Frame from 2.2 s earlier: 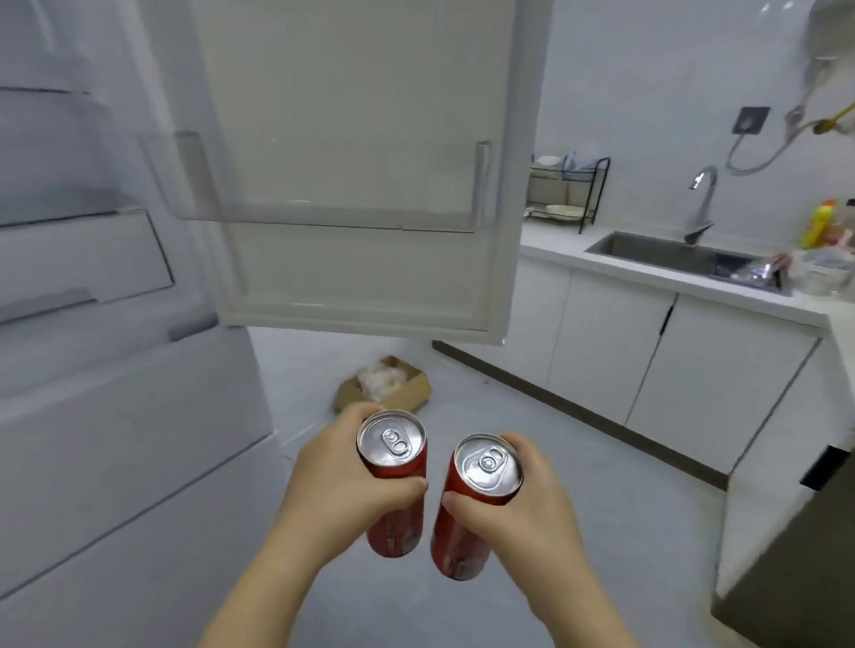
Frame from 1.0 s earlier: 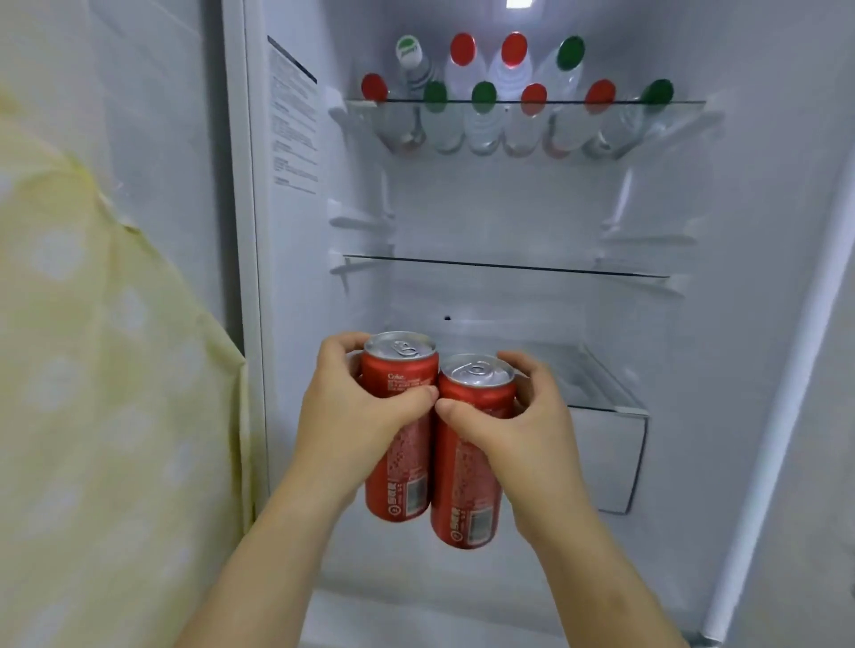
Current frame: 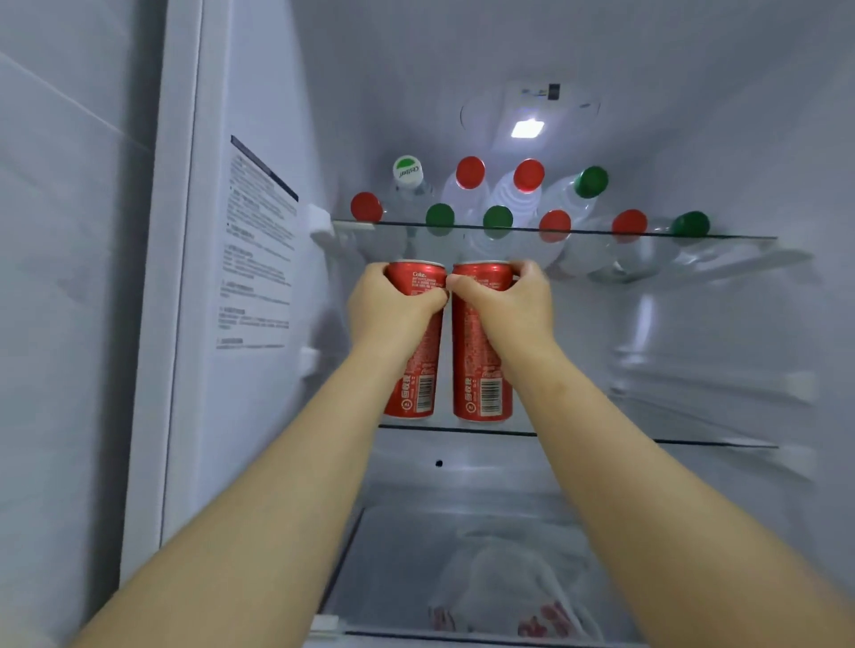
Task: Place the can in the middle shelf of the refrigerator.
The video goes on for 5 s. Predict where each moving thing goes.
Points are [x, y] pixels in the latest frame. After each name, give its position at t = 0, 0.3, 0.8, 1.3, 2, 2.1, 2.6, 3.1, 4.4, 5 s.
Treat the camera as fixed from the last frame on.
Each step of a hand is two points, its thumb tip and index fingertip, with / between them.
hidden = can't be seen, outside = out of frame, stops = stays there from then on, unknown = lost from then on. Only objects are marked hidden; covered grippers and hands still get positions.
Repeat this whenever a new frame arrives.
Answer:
red cola can: [482, 341] [476, 344] [464, 343] [448, 341] [440, 340] [439, 340] [448, 340] [448, 340] hidden hidden
left hand: [446, 283]/[411, 266] [438, 294]/[391, 270] [426, 350]/[391, 324] [413, 340]/[398, 332] [400, 341]/[391, 335] [399, 347]/[387, 335] [427, 360]/[414, 359] [457, 406]/[446, 404] unknown
right hand: [443, 268]/[482, 257] [449, 281]/[477, 274] [447, 364]/[465, 342] [436, 361]/[446, 347] [437, 349]/[442, 353] [437, 351]/[441, 352] [452, 362]/[454, 361] [509, 429]/[510, 411] unknown

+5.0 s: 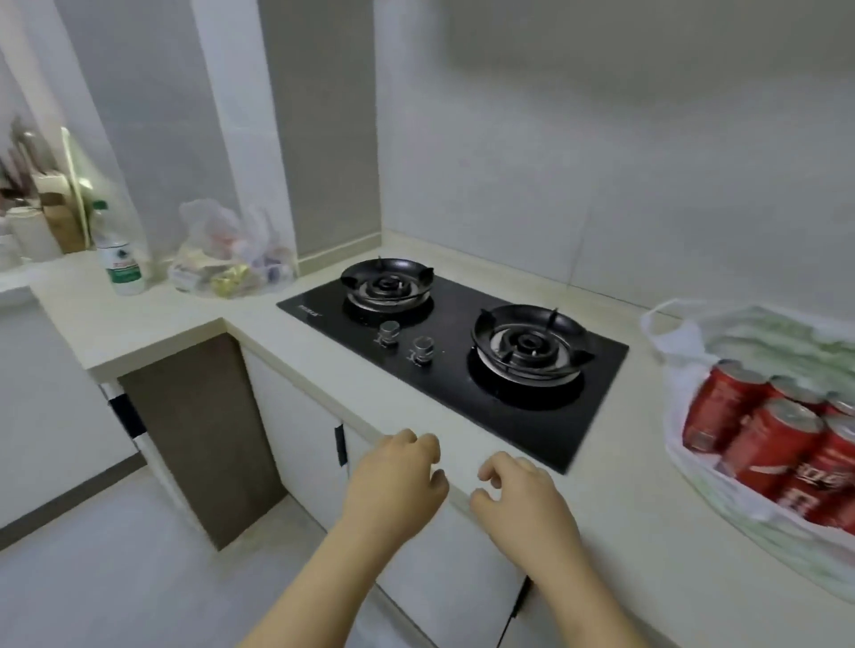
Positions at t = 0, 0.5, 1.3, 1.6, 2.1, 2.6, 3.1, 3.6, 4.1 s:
red cola can: [768, 449] [768, 449] [781, 442] [769, 448] [726, 429] [720, 428] [715, 423] [615, 371] [261, 475]
red cola can: [820, 470] [820, 470] [820, 470] [822, 466] [784, 463] [777, 460] [767, 465] [679, 392] [348, 454]
left hand: [442, 453]/[437, 437] [595, 397]/[595, 388] [818, 447]/[778, 395] [804, 451]/[778, 408] [753, 430]/[731, 392] [762, 438]/[730, 396] [763, 438]/[730, 394] [652, 384]/[627, 337] [301, 492]/[252, 434]
right hand: [474, 479]/[471, 462] [613, 423]/[610, 419] [854, 426]/outside [827, 422]/outside [773, 431]/[811, 423] [756, 432]/[793, 414] [743, 453]/[775, 425] [660, 397]/[677, 360] [311, 493]/[326, 417]

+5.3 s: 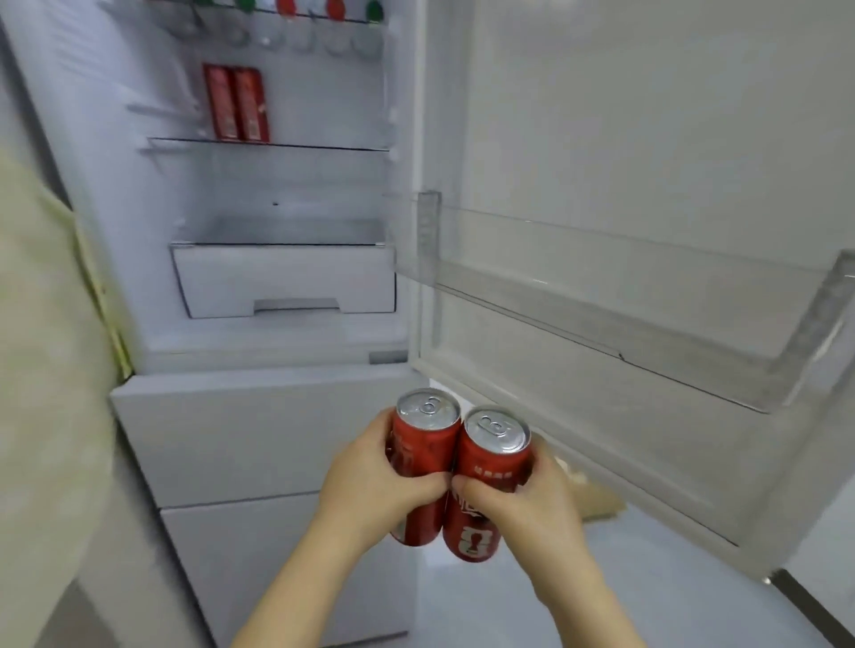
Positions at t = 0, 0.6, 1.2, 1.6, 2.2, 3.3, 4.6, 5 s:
red cola can: [422, 466] [239, 324] [187, 169] [200, 74] [227, 93] [265, 106] [272, 106] [274, 106]
red cola can: [485, 484] [296, 330] [236, 182] [243, 89] [265, 95] [295, 109] stops
left hand: [452, 486]/[433, 428] [265, 322]/[231, 284] [213, 161]/[185, 140] [215, 55]/[199, 48] [239, 75]/[224, 64] [275, 97]/[257, 91] [261, 123]/[280, 110] [263, 126]/[281, 114]
right hand: [449, 492]/[477, 434] [261, 315]/[300, 276] [207, 161]/[236, 137] [210, 55]/[232, 40] [237, 65]/[258, 60] [273, 98]/[299, 96] [287, 126]/[292, 122] [280, 134]/[283, 134]

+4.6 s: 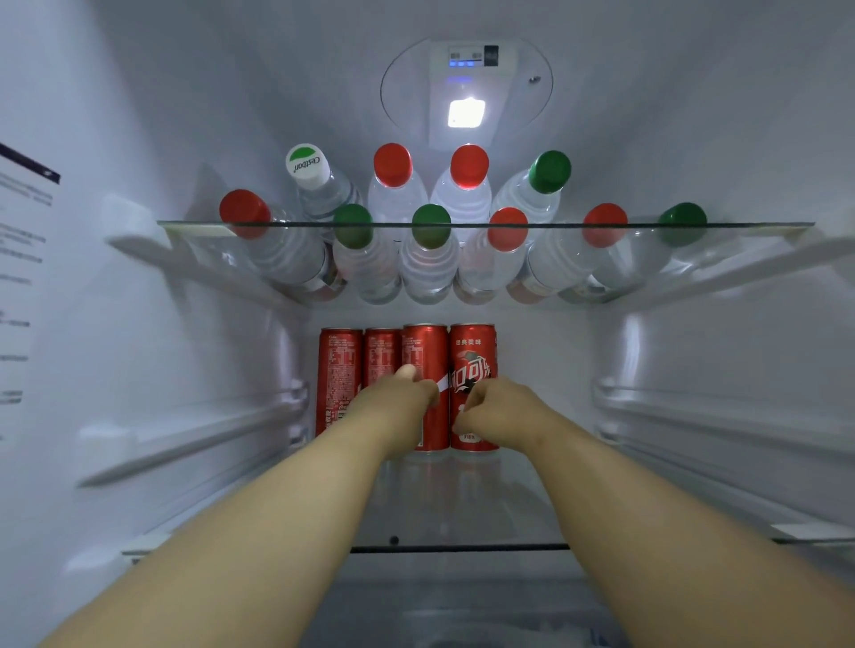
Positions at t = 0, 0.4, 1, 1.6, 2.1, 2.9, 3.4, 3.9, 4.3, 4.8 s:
left hand: [403, 420]/[435, 390] [404, 425]/[433, 395] [409, 421]/[429, 397] [415, 428]/[418, 422] [448, 558]/[468, 536] unknown
right hand: [454, 423]/[458, 411] [439, 439]/[439, 433] [440, 434]/[452, 435] [453, 440]/[460, 447] [522, 589]/[525, 554] unknown

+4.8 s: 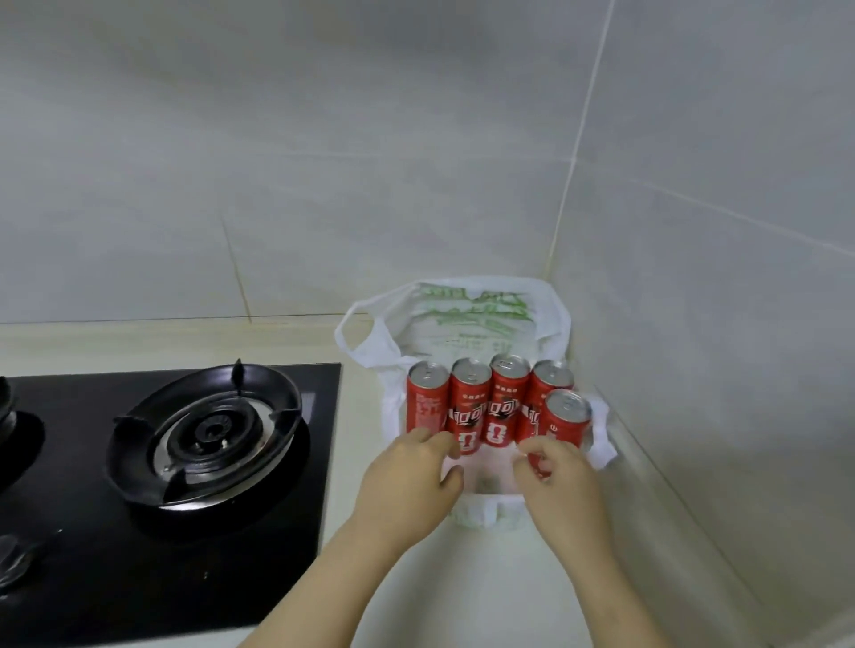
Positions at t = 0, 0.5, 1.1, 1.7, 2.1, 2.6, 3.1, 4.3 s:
red cola can: [558, 432] [557, 432] [532, 439] [493, 430] [488, 435] [487, 434] [503, 446] hidden
red cola can: [542, 395] [542, 395] [542, 395] [542, 395] [542, 409] [564, 433] [623, 495] hidden
left hand: [459, 455]/[461, 439] [515, 403]/[515, 389] [539, 463]/[527, 411] [519, 440]/[496, 397] [514, 443]/[484, 409] [518, 447]/[485, 417] [534, 472]/[512, 417] unknown
right hand: [513, 460]/[505, 451] [535, 420]/[565, 388] [506, 436]/[533, 404] [540, 409]/[568, 376] [528, 399]/[554, 361] [541, 430]/[579, 402] [592, 485]/[663, 460] unknown

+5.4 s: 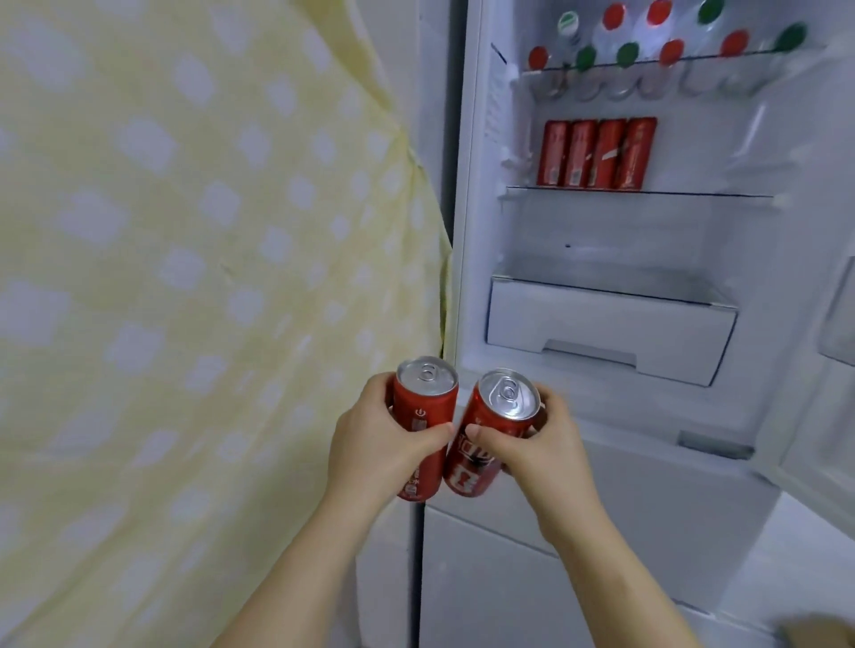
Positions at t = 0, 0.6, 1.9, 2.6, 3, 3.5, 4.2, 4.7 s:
red cola can: [422, 428] [529, 259] [604, 145] [610, 145] [630, 150] [651, 152] [659, 153] [659, 154]
red cola can: [490, 432] [579, 249] [642, 143] [649, 145] [668, 148] [686, 152] stops
left hand: [455, 426]/[420, 378] [555, 249]/[529, 218] [629, 113]/[608, 108] [624, 144]/[601, 125] [645, 150]/[620, 139] [661, 159]/[640, 147] [667, 157]/[643, 157] [654, 168]/[662, 153]
right hand: [465, 427]/[505, 379] [558, 237]/[582, 205] [630, 102]/[647, 101] [630, 142]/[659, 129] [646, 149]/[677, 137] [661, 155]/[694, 141] [672, 158]/[700, 146] [690, 168]/[688, 162]

